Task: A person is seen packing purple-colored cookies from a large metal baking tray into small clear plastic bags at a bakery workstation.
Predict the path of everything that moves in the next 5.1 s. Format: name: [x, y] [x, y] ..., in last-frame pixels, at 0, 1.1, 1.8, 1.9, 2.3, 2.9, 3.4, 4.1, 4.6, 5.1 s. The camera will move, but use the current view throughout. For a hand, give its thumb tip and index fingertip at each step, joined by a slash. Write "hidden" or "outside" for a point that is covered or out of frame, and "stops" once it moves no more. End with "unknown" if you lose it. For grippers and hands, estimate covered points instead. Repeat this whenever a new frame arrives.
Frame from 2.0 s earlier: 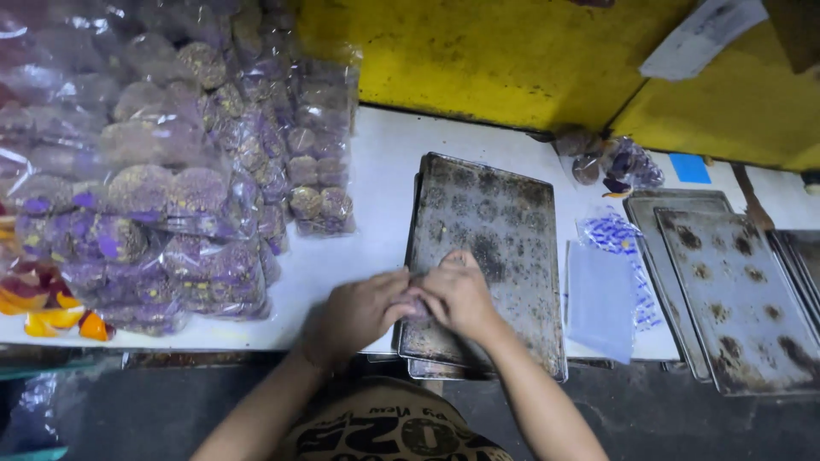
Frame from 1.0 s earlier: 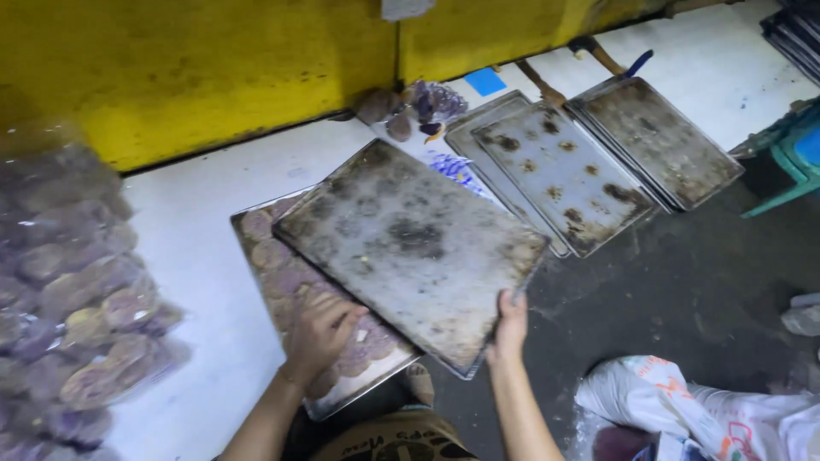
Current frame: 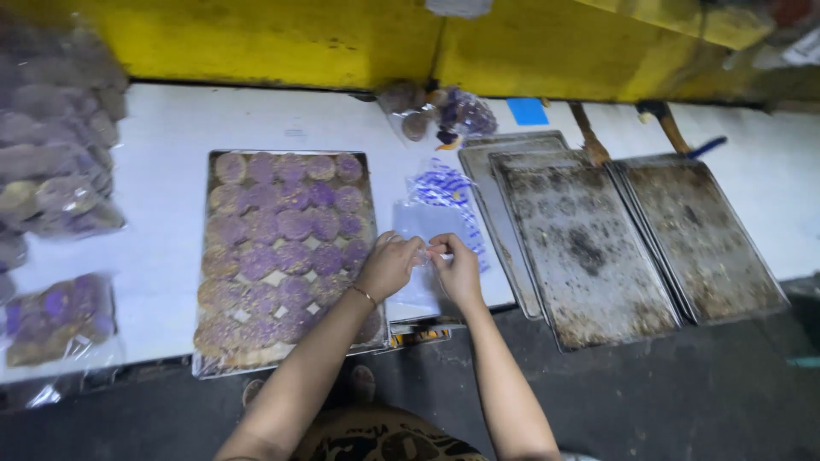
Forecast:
clear plastic cookie bag: [422, 265] [151, 454] [266, 421] [272, 417] [271, 422] [178, 442] outside [134, 449] [155, 399] [188, 349]
golden crumb-coated cookie: [213, 338] [213, 338] [213, 338] [213, 338] [213, 338] [213, 338] [213, 338] [213, 338] [202, 331] [197, 323]
stack of purple cookies: hidden [323, 337] [353, 331] [351, 332] [314, 326] [307, 318] [231, 323] [172, 338] [174, 329] [173, 324]
left hand: [419, 256]/[417, 255] [104, 445]/[130, 428] [230, 407]/[248, 400] [234, 406]/[252, 399] [227, 417]/[243, 410] [130, 438]/[158, 417] [101, 440]/[129, 440] [86, 442]/[127, 428] [125, 404]/[156, 383] [162, 333]/[193, 304]
right hand: [428, 258]/[429, 246] [224, 353]/[234, 330] [346, 347]/[358, 321] [347, 347]/[361, 322] [311, 341]/[322, 315] [314, 325]/[314, 300] [243, 326]/[248, 309] [193, 357]/[188, 311] [194, 352]/[180, 305] [201, 337]/[180, 327]

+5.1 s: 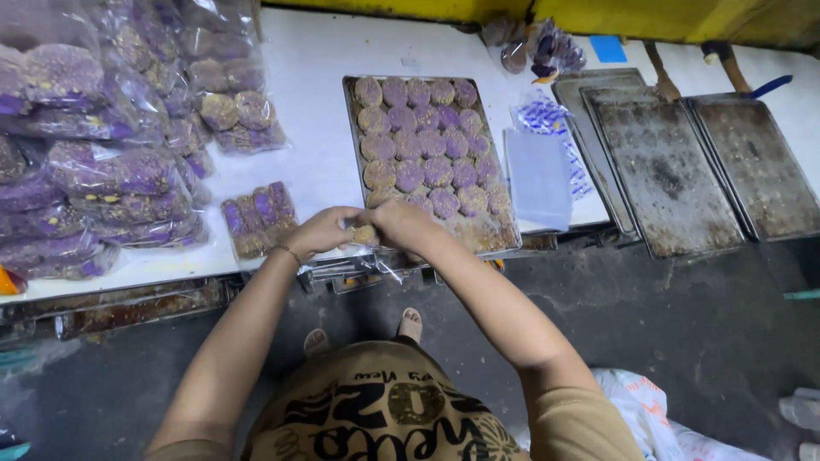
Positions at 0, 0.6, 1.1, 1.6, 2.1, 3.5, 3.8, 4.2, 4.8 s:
clear plastic cookie bag: [369, 254] [362, 227] [390, 230] [334, 209] [322, 196] [252, 195] [247, 188] [224, 198] [224, 198]
stack of purple cookies: hidden hidden [400, 166] [377, 182] [329, 189] hidden hidden hidden hidden
left hand: [349, 239]/[363, 218] [410, 235]/[419, 208] [389, 251]/[388, 210] [315, 217]/[327, 179] [317, 200]/[328, 159] [220, 195]/[197, 155] [258, 231]/[270, 222] [278, 242]/[267, 236] [539, 211]/[543, 208]
right hand: [383, 243]/[364, 234] [388, 239]/[386, 238] [394, 181]/[384, 162] [374, 196]/[367, 165] [343, 213]/[327, 180] [278, 159]/[282, 169] [281, 138]/[280, 143] [333, 193]/[330, 163] [569, 227]/[566, 223]

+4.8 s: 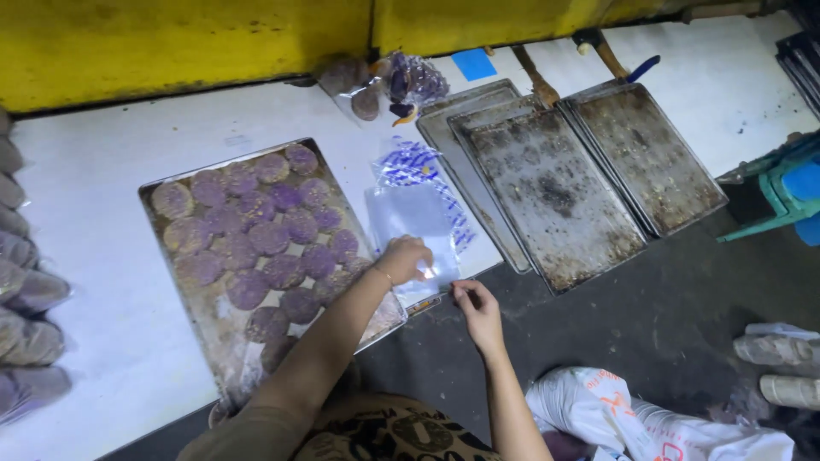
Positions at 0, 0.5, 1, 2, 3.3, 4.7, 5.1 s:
clear plastic cookie bag: [423, 262] [405, 304] [202, 437] [219, 439] [178, 455] [124, 395] [145, 397]
stack of purple cookies: hidden hidden [355, 285] [355, 278] [194, 397] hidden hidden
stack of purple cookies: hidden hidden hidden hidden [221, 298] [234, 285] [221, 303]
left hand: [426, 273]/[430, 268] [386, 259]/[385, 263] [182, 445]/[191, 431] [163, 438]/[191, 420] [136, 457]/[163, 430] [103, 447]/[104, 378] [120, 453]/[111, 388]
right hand: [456, 291]/[454, 286] [390, 274]/[395, 267] [273, 395]/[265, 392] [374, 280]/[360, 268] [231, 395]/[223, 366] [232, 303]/[248, 266] [236, 329]/[216, 294]

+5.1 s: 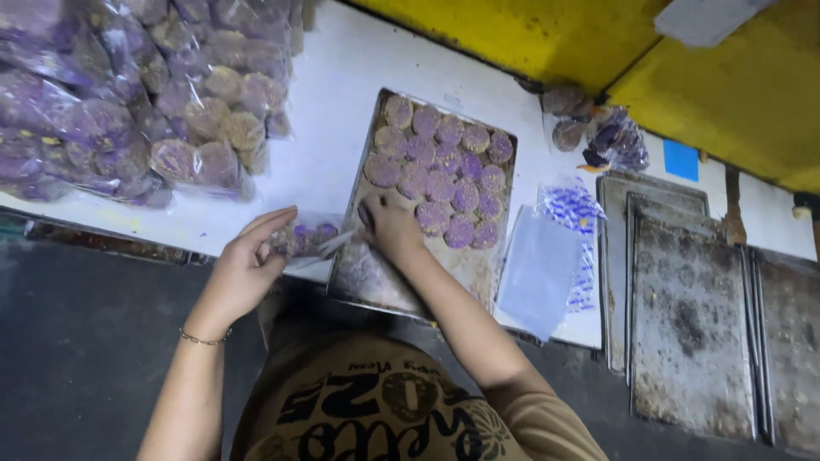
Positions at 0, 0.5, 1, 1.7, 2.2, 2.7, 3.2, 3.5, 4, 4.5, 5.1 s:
clear plastic cookie bag: [311, 239] [287, 233] [285, 201] outside hidden hidden hidden hidden hidden hidden hidden
clear plastic cookie bag: hidden hidden hidden hidden hidden [527, 292] [374, 279] [317, 285] [306, 262] [342, 278] [364, 268]
stack of purple cookies: [372, 211] [314, 186] hidden hidden hidden hidden hidden hidden hidden hidden hidden
round purple cookie: hidden hidden [424, 219] [424, 219] [424, 219] [424, 219] [424, 219] [427, 214] [398, 238] stops
stack of purple cookies: hidden hidden hidden hidden hidden [453, 233] [453, 233] [453, 229] [453, 223] [493, 224] [522, 181]
left hand: [276, 266]/[297, 218] [271, 248]/[287, 195] [271, 202]/[301, 178] outside [471, 120]/[486, 104] [536, 282]/[549, 271] [358, 241]/[363, 244] [300, 246]/[315, 242] [296, 233]/[315, 232] [327, 245]/[349, 244] [340, 260]/[362, 252]
right hand: [364, 238]/[367, 202] [313, 222]/[333, 186] [287, 216]/[284, 213] [441, 249]/[446, 240] [416, 263]/[403, 244] [543, 290]/[548, 285] [416, 262]/[415, 257] [417, 228]/[435, 200] [435, 213]/[458, 217] [487, 220]/[504, 220] [501, 198]/[525, 165]

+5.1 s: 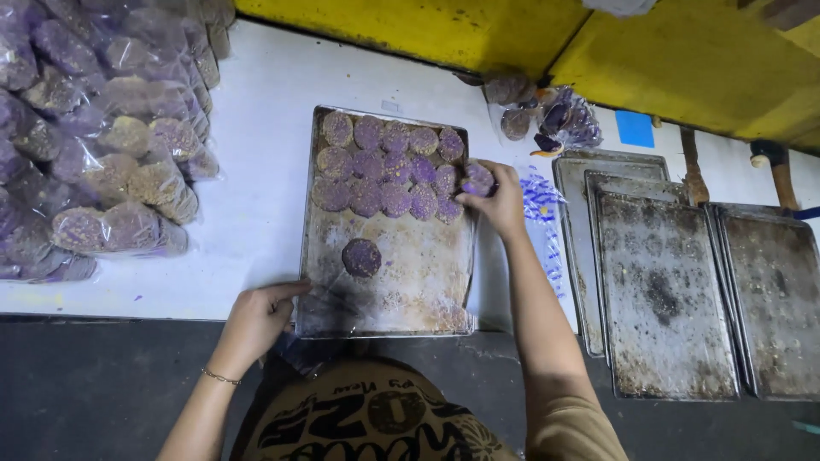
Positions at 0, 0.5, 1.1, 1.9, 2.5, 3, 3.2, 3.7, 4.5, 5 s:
clear plastic cookie bag: [320, 307] [302, 306] [280, 294] [316, 262] [315, 258] [291, 245] [300, 241] [251, 87] hidden hidden
clear plastic cookie bag: hidden hidden hidden hidden hidden hidden hidden hidden [503, 273] [500, 291]
round purple cookie: [361, 257] [361, 257] [311, 278] hidden hidden hidden hidden hidden hidden hidden
stack of purple cookies: [477, 181] [446, 175] [305, 261] hidden hidden hidden hidden hidden hidden hidden
stack of purple cookies: hidden hidden hidden [330, 161] [337, 190] [297, 235] hidden hidden hidden hidden
left hand: [293, 305]/[316, 290] [273, 281]/[294, 268] [285, 267]/[316, 245] [295, 278]/[314, 230] [285, 269]/[303, 223] [278, 241]/[305, 208] [274, 247]/[309, 211] [230, 42]/[243, 53] [492, 285]/[502, 272] [503, 268]/[512, 264]
right hand: [458, 202]/[477, 165] [426, 207]/[446, 162] [313, 283]/[289, 262] [315, 177]/[337, 139] [318, 187]/[336, 146] [307, 257]/[296, 225] [309, 257]/[305, 261] [299, 162]/[303, 138] [419, 298]/[409, 285] [527, 282]/[529, 276]

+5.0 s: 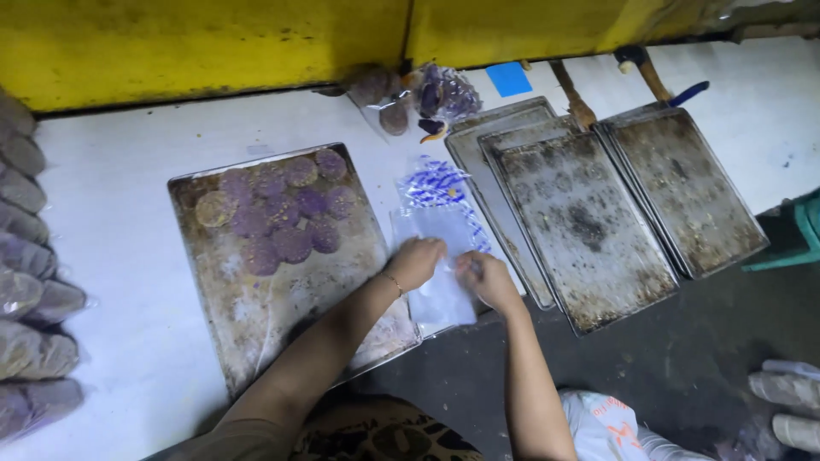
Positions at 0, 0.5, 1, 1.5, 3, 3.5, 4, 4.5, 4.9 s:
clear plastic cookie bag: [439, 284] [292, 303] [202, 382] [246, 345] [231, 371] [194, 373] [233, 351] [233, 338] [215, 337]
golden crumb-coated cookie: [214, 209] [214, 209] [190, 267] [204, 310] [204, 310] [204, 304] hidden hidden hidden
stack of purple cookies: hidden hidden [301, 202] [327, 196] [263, 152] [197, 297] [205, 320] hidden hidden
left hand: [435, 260]/[443, 253] [248, 320]/[253, 323] [154, 399]/[157, 392] [177, 371]/[191, 357] [151, 400]/[169, 382] [137, 390]/[162, 365] [204, 337]/[227, 297] [214, 335]/[219, 299] [195, 319]/[206, 296]
right hand: [459, 269]/[459, 262] [312, 277]/[312, 285] [190, 279]/[190, 264] [333, 212]/[332, 180] [282, 174]/[264, 140] [219, 321]/[212, 273] [243, 336]/[216, 336] [230, 256]/[202, 259] [262, 184]/[222, 162]

